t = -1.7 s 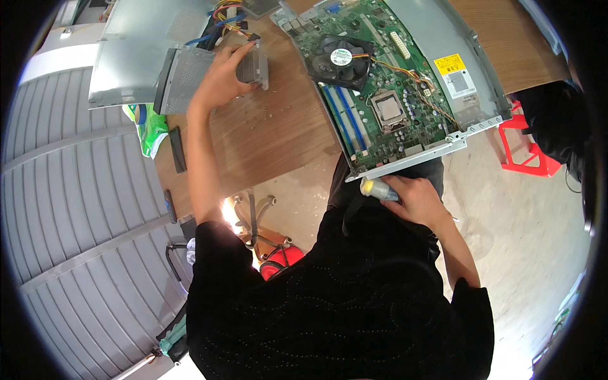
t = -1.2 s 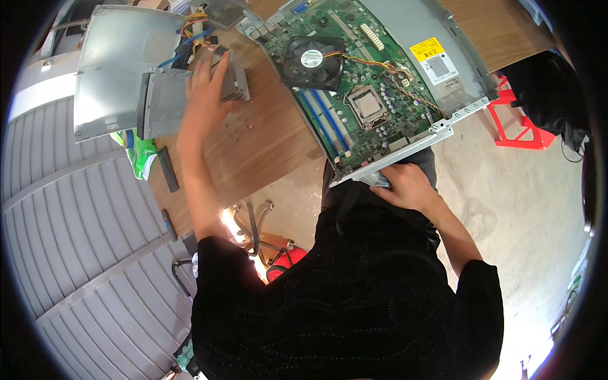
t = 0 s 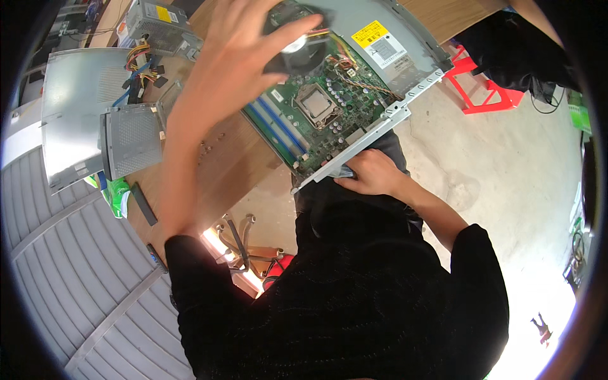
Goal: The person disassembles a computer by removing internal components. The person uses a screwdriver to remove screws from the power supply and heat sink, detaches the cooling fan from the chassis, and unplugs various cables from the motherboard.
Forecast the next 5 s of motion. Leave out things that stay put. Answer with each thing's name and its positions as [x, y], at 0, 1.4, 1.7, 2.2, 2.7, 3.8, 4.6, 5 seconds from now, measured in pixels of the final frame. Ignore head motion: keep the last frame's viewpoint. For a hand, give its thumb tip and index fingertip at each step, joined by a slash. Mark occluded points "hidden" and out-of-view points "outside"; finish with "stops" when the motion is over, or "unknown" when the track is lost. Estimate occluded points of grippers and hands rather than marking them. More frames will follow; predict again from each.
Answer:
black cooling fan: [298, 40] [352, 10] stops
finned metal heat sink: [173, 106] [173, 106] [173, 106] [173, 106] [173, 106] [184, 112] [252, 105] [273, 108]
left hand: [280, 68]/[308, 9] [335, 164]/[340, 150] [335, 162]/[342, 151] [297, 148]/[295, 137] [219, 144]/[211, 138] [173, 126]/[171, 123] [221, 97]/[223, 86] [242, 92]/[242, 81]
right hand: [341, 181]/[343, 165] [353, 182]/[351, 168] [360, 179]/[355, 164] [354, 169]/[350, 156] [347, 175]/[342, 160] [338, 177]/[331, 162] stops

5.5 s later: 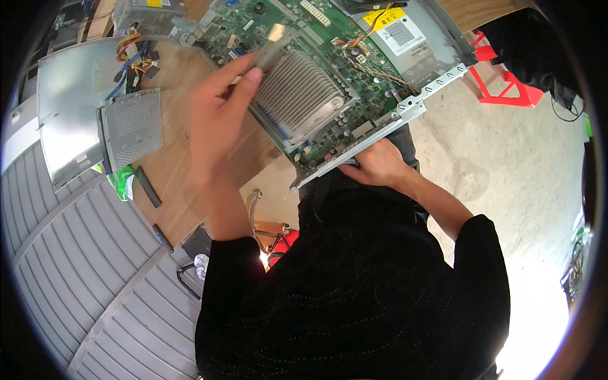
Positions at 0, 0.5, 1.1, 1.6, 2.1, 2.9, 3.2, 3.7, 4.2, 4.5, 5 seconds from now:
finned metal heat sink: [296, 93] [317, 85] [321, 89] [321, 89] [328, 89] [285, 110] stops
yellow and black screwdriver with plastic-wrapped handle: [351, 162] [349, 161] [346, 161] [346, 160] [349, 159] [572, 156] [278, 132] [280, 182] [296, 168] [284, 160] [195, 222]
left hand: [256, 72]/[257, 54] [287, 65]/[287, 49] [291, 65]/[288, 51] [287, 63]/[286, 49] [298, 64]/[294, 46] [247, 107]/[243, 90] [281, 128]/[278, 113] [312, 133]/[313, 119] [310, 142]/[306, 124] [320, 140]/[314, 116] [309, 141]/[308, 121]

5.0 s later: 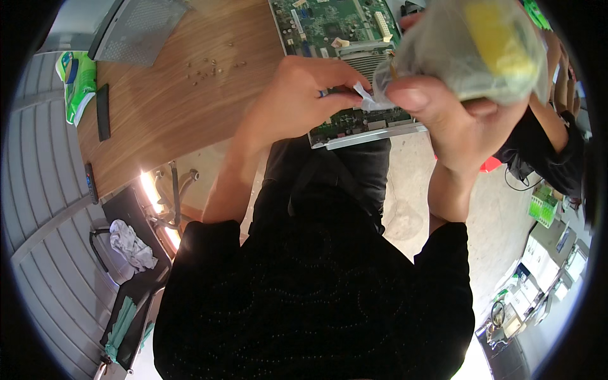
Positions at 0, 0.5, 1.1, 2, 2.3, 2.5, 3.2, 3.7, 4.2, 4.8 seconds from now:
yellow and black screwdriver with plastic-wrapped handle: [442, 59] [428, 47] [420, 63] [524, 84] [510, 91] [508, 92] [508, 92] [512, 95] [494, 71] [517, 108]
left hand: [359, 104]/[367, 88] [357, 106]/[367, 91] [356, 102]/[360, 84] [359, 117]/[368, 75] [349, 115]/[358, 100] [345, 113]/[353, 103] [347, 113]/[354, 101] [350, 116]/[356, 101] unknown
right hand: [375, 163]/outside [363, 104]/outside unknown

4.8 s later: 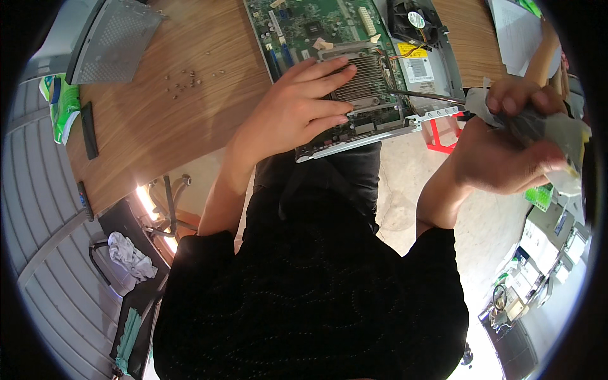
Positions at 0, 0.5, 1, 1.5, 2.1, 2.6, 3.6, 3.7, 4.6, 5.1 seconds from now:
yellow and black screwdriver with plastic-wrapped handle: [521, 123] [506, 121] [502, 114] [484, 85] [455, 87] [463, 99] [466, 93] [479, 104] [503, 119] [484, 120]
left hand: [340, 122]/[346, 106] [340, 121]/[345, 106] [379, 111]/[391, 86] [403, 96]/[415, 89] [392, 81]/[398, 69] [395, 90]/[400, 76] [401, 95]/[407, 85] [405, 102]/[408, 90] [430, 120]/[418, 106] [423, 120]/[426, 118]
right hand: [562, 195]/[534, 83] [547, 167]/[511, 75] [492, 66]/[554, 99] unknown

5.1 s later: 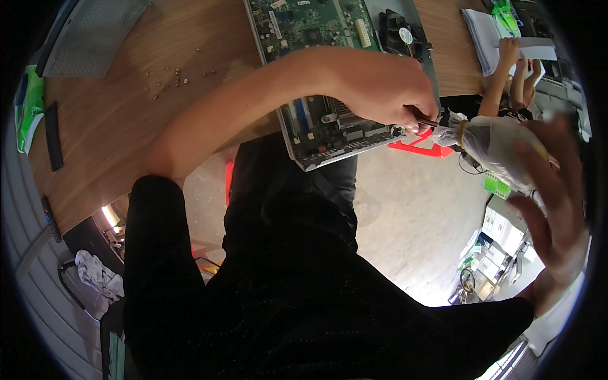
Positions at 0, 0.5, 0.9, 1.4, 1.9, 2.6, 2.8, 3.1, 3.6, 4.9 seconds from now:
left hand: [418, 132]/[417, 129] [400, 127]/[407, 126] [407, 125]/[406, 122] [408, 94]/[419, 89] [358, 71]/[349, 51] [328, 67]/[326, 49] [356, 70]/[359, 57] [355, 68]/[358, 66] [335, 64]/[348, 61] [341, 73]/[350, 75]
right hand: [499, 231]/[529, 126] [481, 201]/[516, 126] [487, 181]/[510, 116] unknown

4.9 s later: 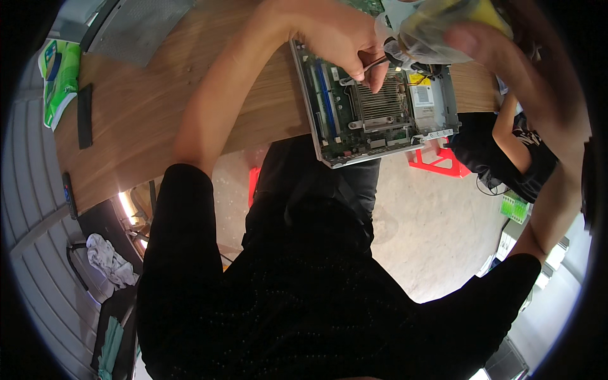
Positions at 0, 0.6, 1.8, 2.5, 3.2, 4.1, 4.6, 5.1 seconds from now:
yellow and black screwdriver with plastic-wrapped handle: hidden hidden hidden [451, 34] [416, 2] [410, 17] hidden [497, 54]
left hand: [368, 82]/[377, 85] [359, 77]/[371, 83] [362, 84]/[361, 78] [379, 93]/[365, 72] [370, 84]/[371, 68] [362, 80]/[356, 76] [411, 52]/[413, 37] [430, 78]/[423, 67]

